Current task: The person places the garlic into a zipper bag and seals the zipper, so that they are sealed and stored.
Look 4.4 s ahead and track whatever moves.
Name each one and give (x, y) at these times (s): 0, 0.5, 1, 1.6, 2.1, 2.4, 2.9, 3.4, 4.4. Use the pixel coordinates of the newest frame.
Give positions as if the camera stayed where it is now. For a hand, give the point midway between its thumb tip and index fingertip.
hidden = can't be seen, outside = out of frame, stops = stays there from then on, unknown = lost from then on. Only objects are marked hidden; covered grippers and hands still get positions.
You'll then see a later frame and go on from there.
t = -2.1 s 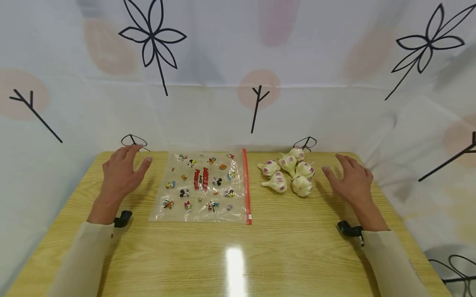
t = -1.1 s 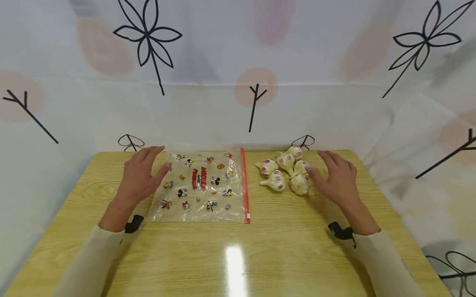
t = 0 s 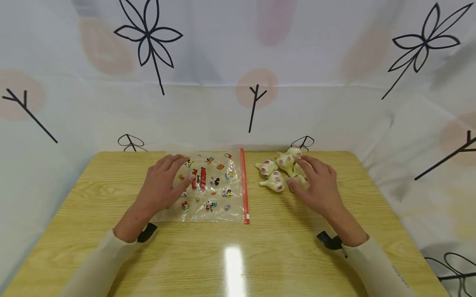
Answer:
left hand: (195, 169) (206, 175) (217, 186) (227, 199) (229, 205) (231, 207) (229, 209) stops
right hand: (300, 171) (291, 176) (280, 184) (267, 197) (262, 205) (261, 205) (258, 202) stops

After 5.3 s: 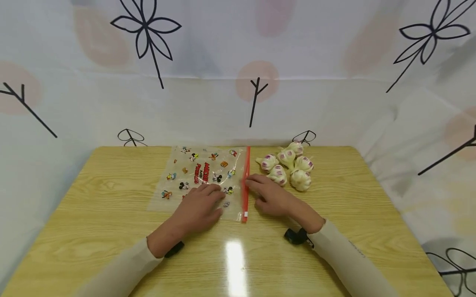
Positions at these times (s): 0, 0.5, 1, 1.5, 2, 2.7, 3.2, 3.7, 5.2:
left hand: (231, 203) (260, 209) (256, 204) (252, 196) (251, 191) (248, 192) (245, 194) (239, 198) (240, 200)

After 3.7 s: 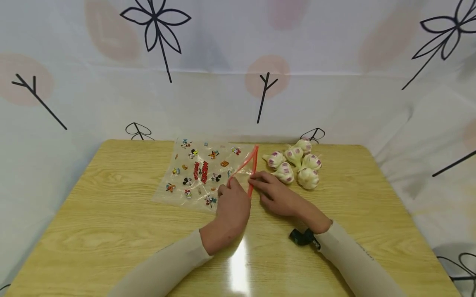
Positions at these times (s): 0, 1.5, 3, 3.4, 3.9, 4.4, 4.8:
right hand: (261, 187) (266, 188) (317, 178) (316, 180) (314, 184) stops

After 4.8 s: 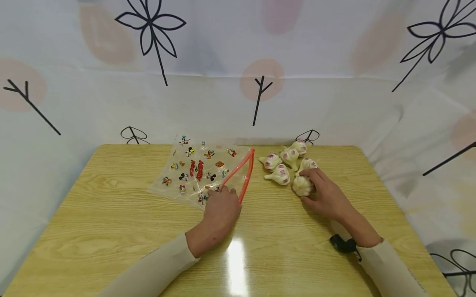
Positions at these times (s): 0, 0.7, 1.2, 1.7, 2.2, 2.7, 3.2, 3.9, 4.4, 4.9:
white garlic bulb with purple marks: (302, 186) (299, 185) (289, 184) (274, 182) (263, 181) (249, 179) (244, 177) (231, 173) (227, 170) (226, 169)
right hand: (309, 187) (306, 186) (295, 185) (280, 184) (267, 181) (255, 179) (249, 177) (243, 177) (241, 175) (246, 177)

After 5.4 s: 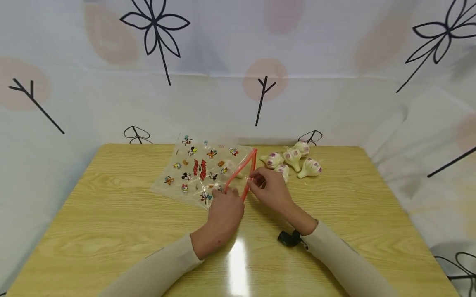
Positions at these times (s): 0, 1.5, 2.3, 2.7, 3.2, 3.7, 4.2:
white garlic bulb with purple marks: (283, 172) (283, 172) (280, 178) (277, 178) (271, 180) (264, 179) (257, 178)
right hand: (255, 181) (286, 175) (287, 178) (285, 179) (278, 180) (271, 179) (263, 178)

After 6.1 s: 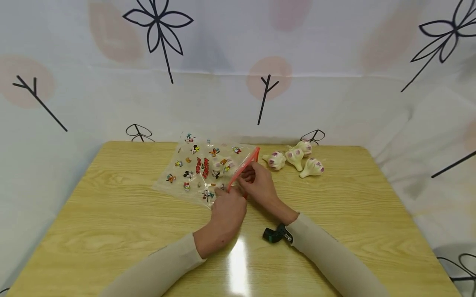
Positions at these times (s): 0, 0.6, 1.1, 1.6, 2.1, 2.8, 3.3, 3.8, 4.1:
right hand: (247, 176) (258, 175) (271, 175) (284, 173) (298, 171) (317, 164) (325, 162) (324, 166) (322, 169)

